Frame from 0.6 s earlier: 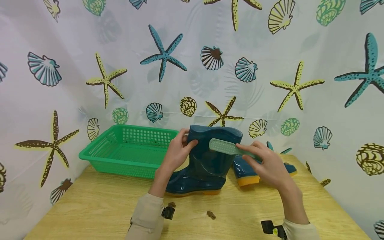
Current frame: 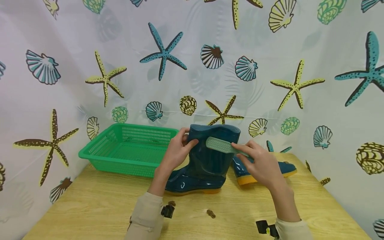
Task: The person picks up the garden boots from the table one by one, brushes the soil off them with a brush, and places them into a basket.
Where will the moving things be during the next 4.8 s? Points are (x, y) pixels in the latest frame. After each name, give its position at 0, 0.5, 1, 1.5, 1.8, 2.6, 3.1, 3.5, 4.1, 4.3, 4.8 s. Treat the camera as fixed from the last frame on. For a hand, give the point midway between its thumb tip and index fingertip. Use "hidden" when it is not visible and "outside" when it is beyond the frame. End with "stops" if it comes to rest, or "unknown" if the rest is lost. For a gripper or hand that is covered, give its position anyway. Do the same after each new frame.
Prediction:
pale green scrub brush: (227, 147) (233, 150) (234, 141) (231, 151) (232, 155) (230, 156) (233, 172) (233, 166) (234, 158) stops
small brown soil clump: hidden (212, 147) (214, 145) (212, 148) (211, 149) (209, 149) (210, 168) (208, 190) (208, 217) stops
left hand: (199, 136) (197, 136) (197, 135) (197, 135) (197, 135) (197, 135) (197, 135) (197, 137) (194, 163) stops
right hand: (234, 149) (241, 152) (241, 145) (237, 153) (239, 156) (236, 158) (237, 170) (239, 164) (240, 158) stops

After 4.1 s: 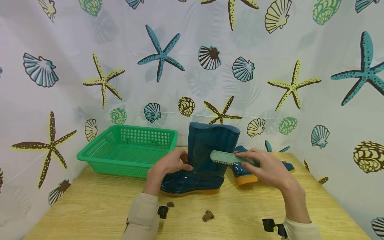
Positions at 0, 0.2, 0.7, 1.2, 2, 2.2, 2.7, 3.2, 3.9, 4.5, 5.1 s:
blue rubber boot with yellow sole: (203, 164) (203, 164) (204, 163) (209, 161) (215, 150) (215, 147) (193, 132) (166, 129) (149, 131) (152, 133) (150, 144)
pale green scrub brush: (232, 159) (232, 158) (231, 157) (233, 155) (233, 150) (233, 147) (232, 147) (231, 148) (230, 149) stops
left hand: (192, 163) (192, 164) (193, 163) (196, 160) (198, 153) (198, 149) (180, 130) (155, 124) (137, 125) (141, 126) (141, 137)
right hand: (238, 158) (238, 158) (237, 157) (239, 156) (240, 152) (241, 150) (240, 151) (239, 151) stops

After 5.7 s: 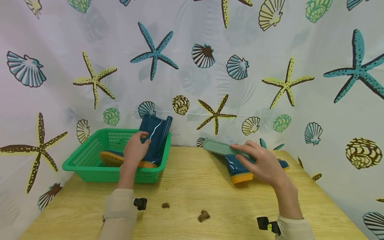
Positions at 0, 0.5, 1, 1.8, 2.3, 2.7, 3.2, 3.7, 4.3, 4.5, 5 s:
blue rubber boot with yellow sole: (239, 165) (239, 165) (244, 163) (245, 166) (242, 165) (238, 161) (229, 164) (217, 167) (209, 166) stops
pale green scrub brush: (225, 149) (230, 147) (237, 143) (240, 143) (239, 144) (241, 144) (240, 142) (239, 138) (232, 140) (230, 140) (227, 140)
elongated brown soil clump: hidden hidden hidden (228, 152) (230, 146) (232, 140) (234, 132) (217, 139) (208, 139) (207, 140) (208, 143)
left hand: (153, 136) (195, 143) (215, 147) (219, 157) (218, 153) (213, 146) (208, 143) (195, 147) (187, 151) (187, 152) (184, 156)
right hand: (233, 152) (239, 150) (245, 147) (248, 147) (247, 148) (248, 147) (248, 146) (247, 143) (240, 144) (238, 144) (235, 144)

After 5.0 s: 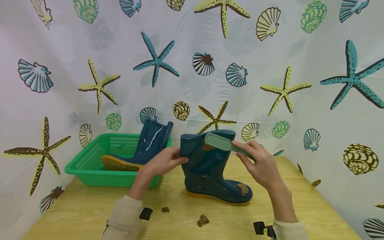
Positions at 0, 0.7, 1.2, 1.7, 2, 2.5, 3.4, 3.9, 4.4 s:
pale green scrub brush: (226, 144) (223, 150) (228, 145) (222, 152) (222, 154) (223, 148) (225, 152) (229, 151) (231, 148)

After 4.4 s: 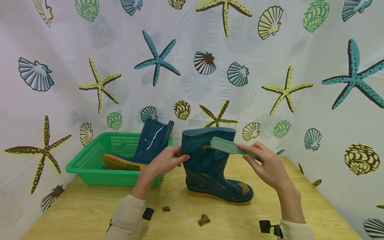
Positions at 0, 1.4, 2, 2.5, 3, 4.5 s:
blue rubber boot with yellow sole: (208, 170) (208, 170) (208, 169) (208, 170) (208, 169) (196, 164)
pale green scrub brush: (232, 147) (223, 157) (223, 170) (224, 161) (225, 158) (233, 159)
elongated brown soil clump: (207, 147) (205, 149) (203, 159) (201, 162) (203, 162) (199, 208)
right hand: (240, 151) (230, 158) (230, 167) (231, 160) (232, 159) (237, 159)

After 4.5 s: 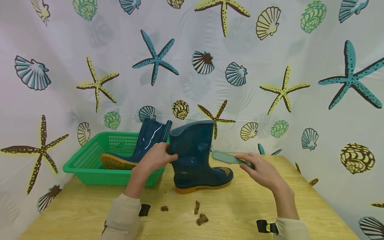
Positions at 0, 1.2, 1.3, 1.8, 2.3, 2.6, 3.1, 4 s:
pale green scrub brush: (231, 159) (236, 164) (237, 165) (237, 167) (237, 169) (235, 170) (239, 169) (238, 169)
right hand: (236, 159) (240, 164) (240, 165) (241, 167) stops

